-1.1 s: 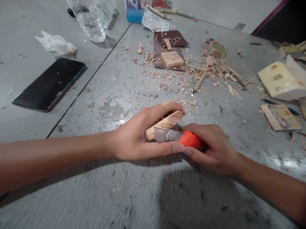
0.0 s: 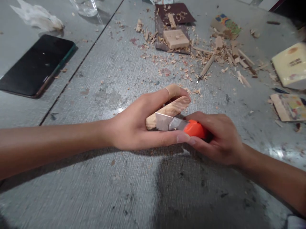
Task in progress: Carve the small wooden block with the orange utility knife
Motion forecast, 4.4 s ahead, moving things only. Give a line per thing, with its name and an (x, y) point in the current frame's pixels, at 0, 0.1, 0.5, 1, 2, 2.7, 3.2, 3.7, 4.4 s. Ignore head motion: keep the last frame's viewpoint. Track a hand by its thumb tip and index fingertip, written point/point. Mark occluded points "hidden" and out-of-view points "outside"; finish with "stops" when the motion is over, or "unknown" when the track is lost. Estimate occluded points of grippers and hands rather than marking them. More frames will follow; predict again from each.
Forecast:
left hand: (186, 143)/(191, 108) (185, 140)/(190, 107) (186, 146)/(188, 112) (188, 145)/(191, 109) (190, 146)/(192, 107) (189, 140)/(190, 106) (200, 148)/(192, 108) (200, 139)/(190, 105) (192, 141)/(191, 108)
right hand: (179, 136)/(179, 129) (179, 137)/(179, 129) (182, 139)/(181, 130) (183, 138)/(181, 129) (182, 139)/(182, 128) (183, 139)/(182, 130) stops

